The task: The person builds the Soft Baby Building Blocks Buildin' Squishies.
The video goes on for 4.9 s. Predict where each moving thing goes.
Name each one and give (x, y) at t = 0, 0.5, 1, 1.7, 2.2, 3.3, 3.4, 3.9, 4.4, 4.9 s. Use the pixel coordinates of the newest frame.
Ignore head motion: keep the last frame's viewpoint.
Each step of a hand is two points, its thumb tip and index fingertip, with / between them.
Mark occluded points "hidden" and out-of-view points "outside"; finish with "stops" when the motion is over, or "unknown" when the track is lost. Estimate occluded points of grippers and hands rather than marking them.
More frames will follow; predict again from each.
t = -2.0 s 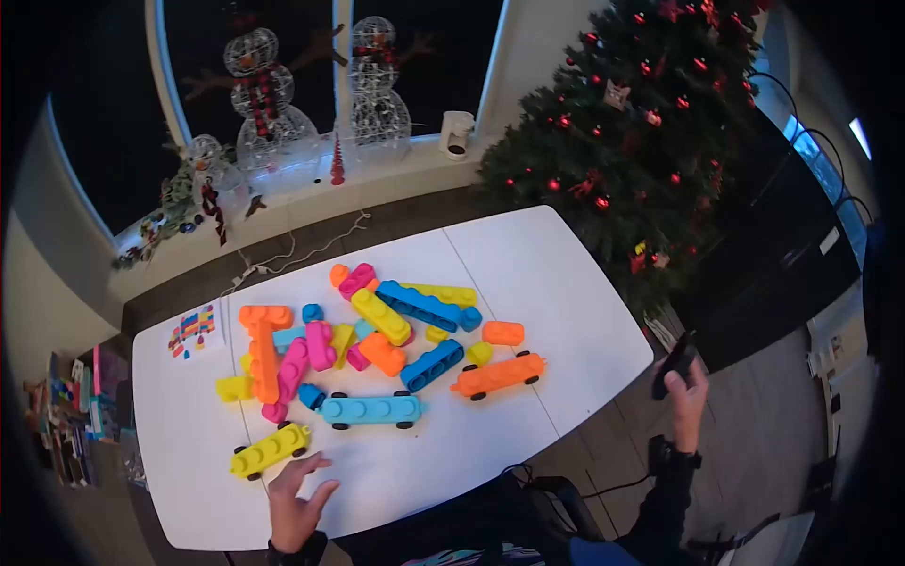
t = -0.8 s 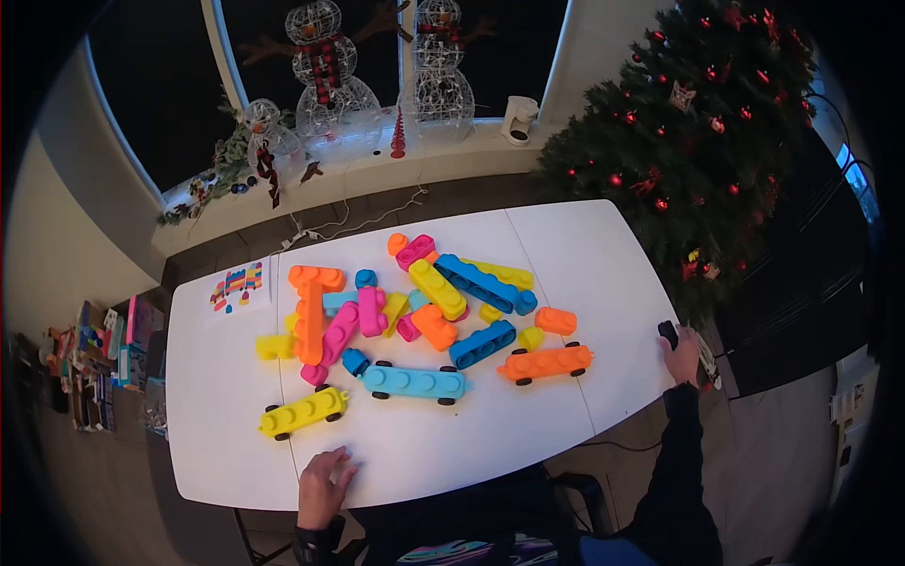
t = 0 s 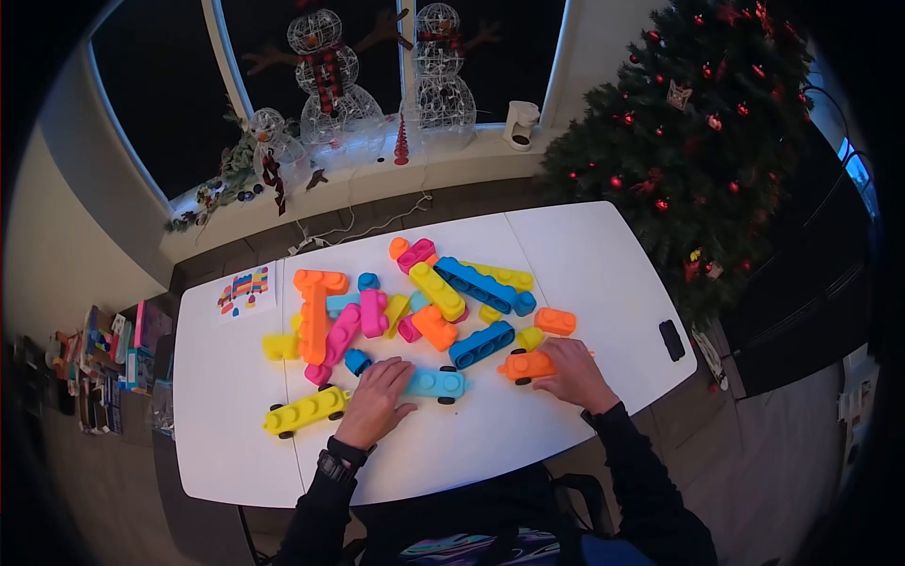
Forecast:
light blue wheeled base: (419, 382) (426, 382) (426, 409) (412, 409) (412, 402) (394, 399) stops
orange wheeled base: (540, 365) (540, 364) (524, 383) (500, 395) (498, 390) stops
left hand: (411, 405)/(411, 365) (418, 399)/(421, 366) (419, 426)/(418, 392) (406, 428)/(403, 398) (405, 423)/(402, 391) (316, 423)/(300, 392) (314, 426)/(299, 396) (310, 446)/(302, 412) (309, 443)/(301, 411) (313, 440)/(298, 402)
right hand: (535, 382)/(540, 347) (535, 378)/(538, 347) (518, 400)/(519, 368) (493, 412)/(492, 381) (492, 405)/(489, 373) (491, 403)/(487, 372) (492, 403)/(488, 372) (491, 404)/(488, 372) (493, 403)/(488, 370) (515, 397)/(512, 362)

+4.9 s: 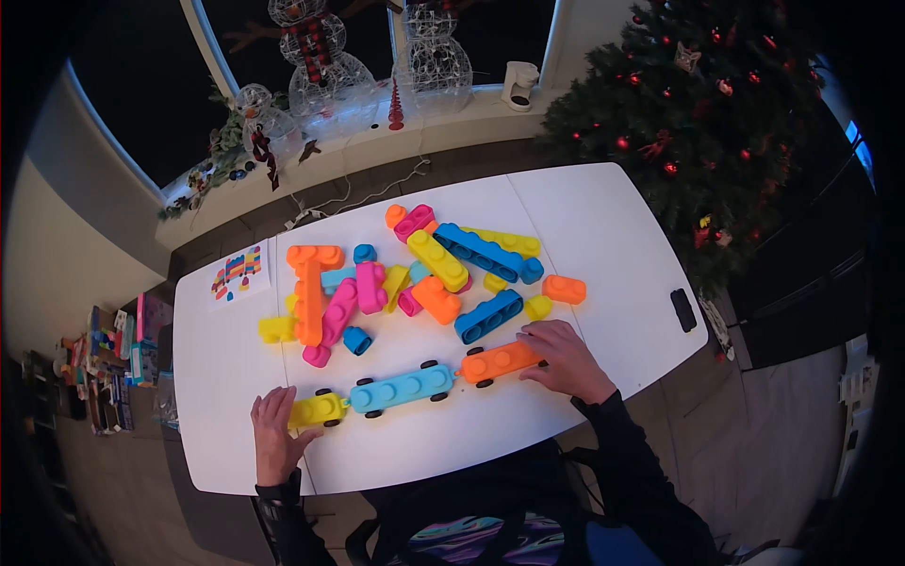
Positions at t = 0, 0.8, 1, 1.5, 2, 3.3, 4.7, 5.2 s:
orange wheeled base: (505, 359) (508, 358) (510, 359) (514, 359) (521, 363) (538, 352) (518, 365) (535, 360)
blue three-stud block: (489, 316) (496, 312) (500, 319) (504, 334) (513, 351) (513, 357) (505, 357) (485, 364)
yellow single-stud block: (537, 307) (537, 307) (537, 307) (537, 307) (537, 307) (535, 308) (552, 344) (550, 344)
left hand: (315, 426)/(297, 388) (477, 324)/(470, 313) (479, 333)/(474, 318) (482, 354)/(482, 325) (492, 375)/(493, 345) (503, 372)/(500, 344) (504, 372)/(501, 342) (447, 342)/(431, 317)
right hand: (524, 372)/(521, 336) (536, 364)/(536, 336) (536, 363)/(536, 335) (536, 363)/(539, 330) (536, 364)/(539, 329) (544, 317)/(538, 294) (556, 354)/(539, 330) (555, 353)/(540, 329)

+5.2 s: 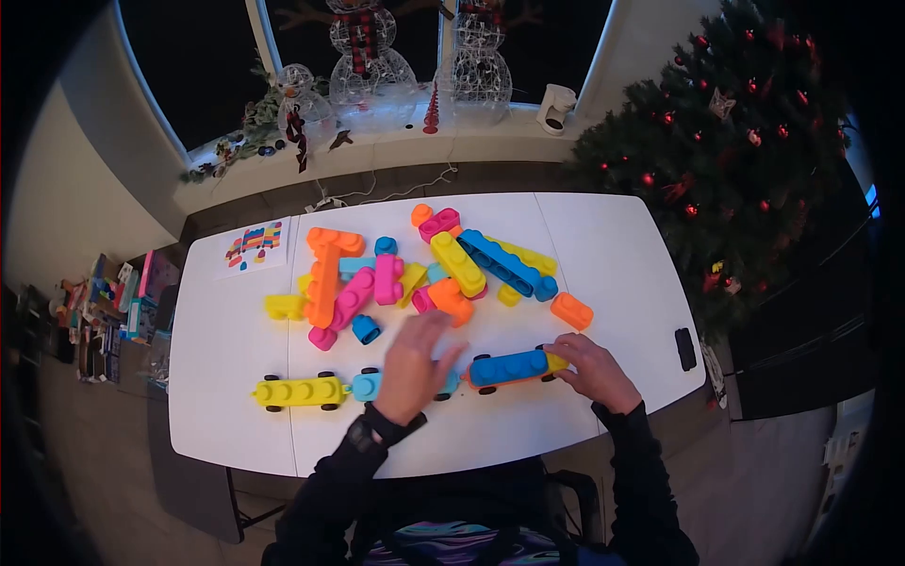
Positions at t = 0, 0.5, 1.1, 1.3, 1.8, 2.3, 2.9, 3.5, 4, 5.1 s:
long orange four-stud block: (322, 286) (322, 280) (380, 361) (387, 373) (399, 379) (406, 376) stops
pink three-stud block: (351, 299) (351, 299) (351, 299) (351, 299) (351, 299) (351, 299) (351, 299) (320, 296) (300, 384) (308, 390)
left hand: (458, 343)/(446, 316) (330, 298)/(307, 307) (340, 384)/(333, 355) (351, 394)/(345, 364) (367, 398)/(360, 367) (375, 400)/(367, 366) (341, 342)/(332, 321) (309, 328)/(296, 296) (277, 405)/(280, 371) (285, 408)/(292, 374)
right hand: (559, 371)/(547, 345) (568, 373)/(563, 332) (487, 380)/(486, 339) (446, 394)/(440, 356) (454, 387)/(452, 365) (460, 385)/(457, 361) (456, 386)/(459, 366) (457, 386)/(461, 364) (416, 390)/(414, 364) (355, 406)/(334, 385)

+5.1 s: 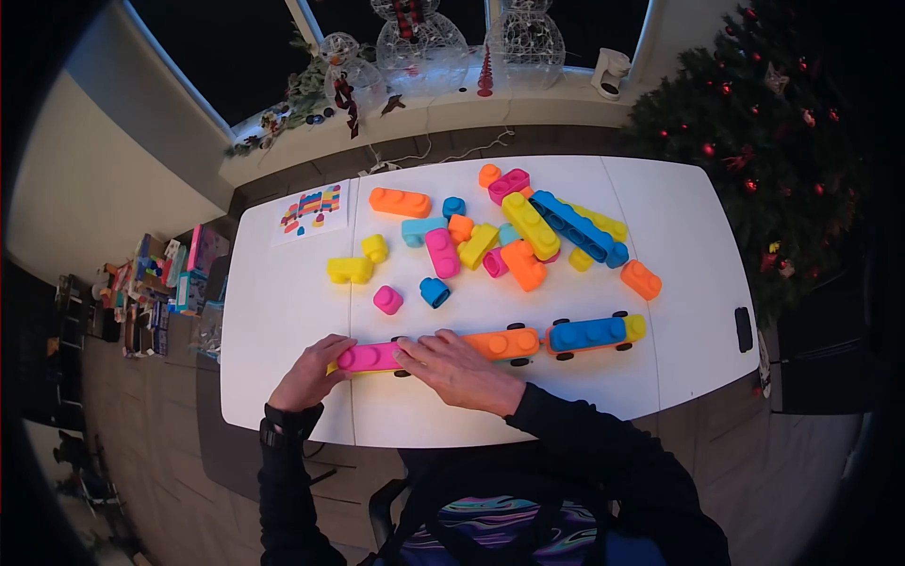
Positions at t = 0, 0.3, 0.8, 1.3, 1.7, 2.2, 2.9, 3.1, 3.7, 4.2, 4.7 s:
pink single-stud block: (387, 300) (387, 300) (385, 298) (319, 356) (327, 360) stops
orange two-stud block: (641, 280) (641, 280) (641, 280) (641, 280) (641, 280) (641, 280) (641, 280) (641, 280) (639, 277) (640, 278) (633, 327)
left hand: (347, 375)/(356, 340) (360, 322)/(355, 295) (388, 305)/(377, 287) (319, 368)/(323, 340) (330, 371)/(335, 344) (335, 370)/(338, 342) (340, 356)/(329, 343) (370, 356)/(362, 363) (404, 370)/(399, 373) stops
right hand: (423, 373)/(402, 351) (439, 372)/(410, 350) (544, 368)/(539, 348) (571, 351)/(568, 333) (568, 353)/(566, 335) (567, 354)/(567, 334) (617, 331)/(618, 319) (660, 303)/(662, 292) (640, 275)/(640, 260) (644, 280)/(646, 258) (643, 337)/(636, 307)

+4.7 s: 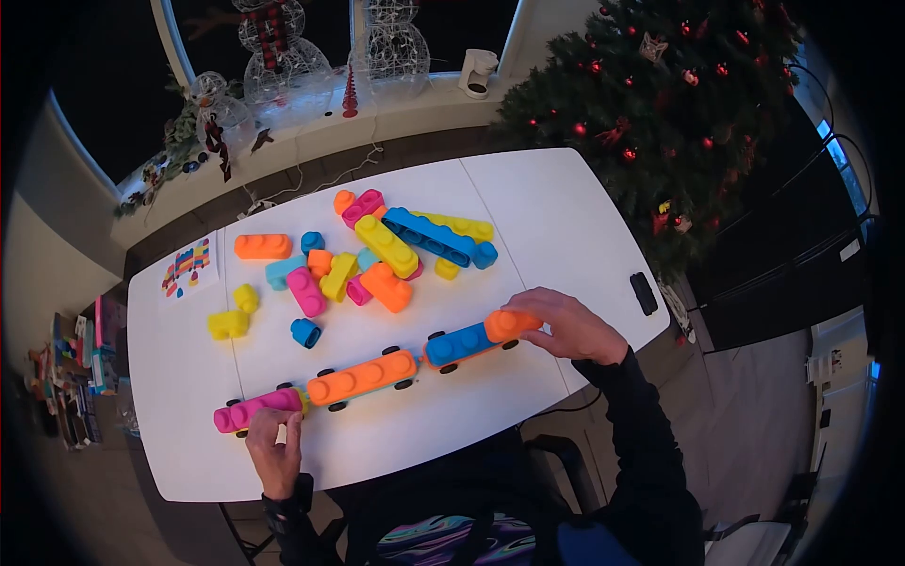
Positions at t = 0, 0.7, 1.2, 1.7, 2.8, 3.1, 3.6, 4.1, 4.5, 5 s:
orange two-stud block: (386, 287) (386, 287) (386, 287) (392, 294) (460, 340) (466, 340) (466, 338) (465, 340) (465, 340) (458, 343)
left hand: (295, 414)/(289, 417) (325, 382)/(316, 375) (384, 295)/(381, 265) (390, 301)/(384, 265) (459, 359)/(447, 328) (460, 361)/(450, 330) (453, 361)/(446, 330) (449, 360)/(445, 326) (451, 363)/(446, 325) (449, 363)/(442, 331)

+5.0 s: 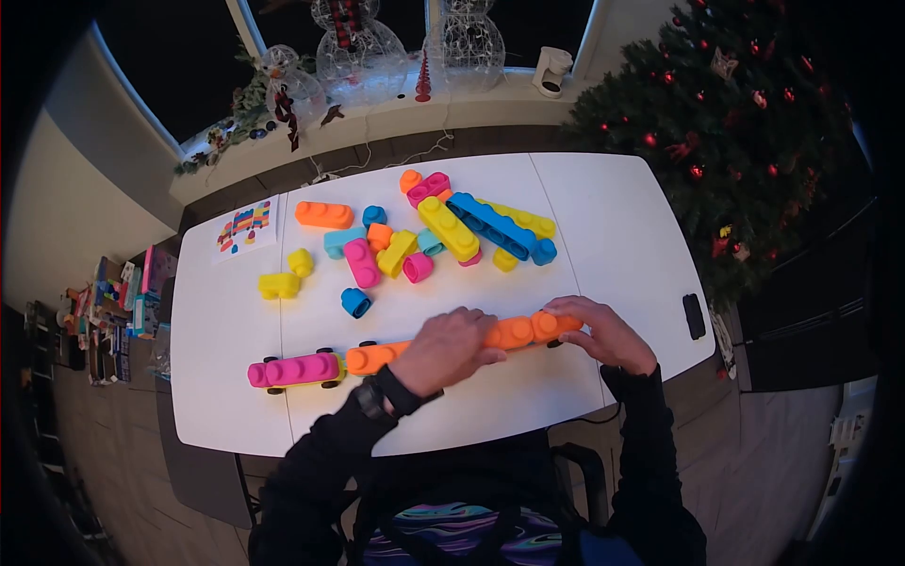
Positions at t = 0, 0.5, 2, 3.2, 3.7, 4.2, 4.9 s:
yellow three-stud block: (448, 228) (455, 235) (427, 347) (416, 351) stops
blue single-stud block: (355, 301) hidden hidden (358, 304) (350, 353) (359, 359) (357, 359)
left hand: (492, 353)/(490, 320) (448, 235)/(468, 223) (431, 368)/(437, 321) (362, 313)/(347, 294) (351, 370)/(350, 335) (362, 375)/(362, 338) (331, 274)/(351, 247)
right hand: (563, 335)/(549, 308) (563, 334)/(549, 307) (564, 334)/(552, 307) (573, 333)/(574, 302) stops

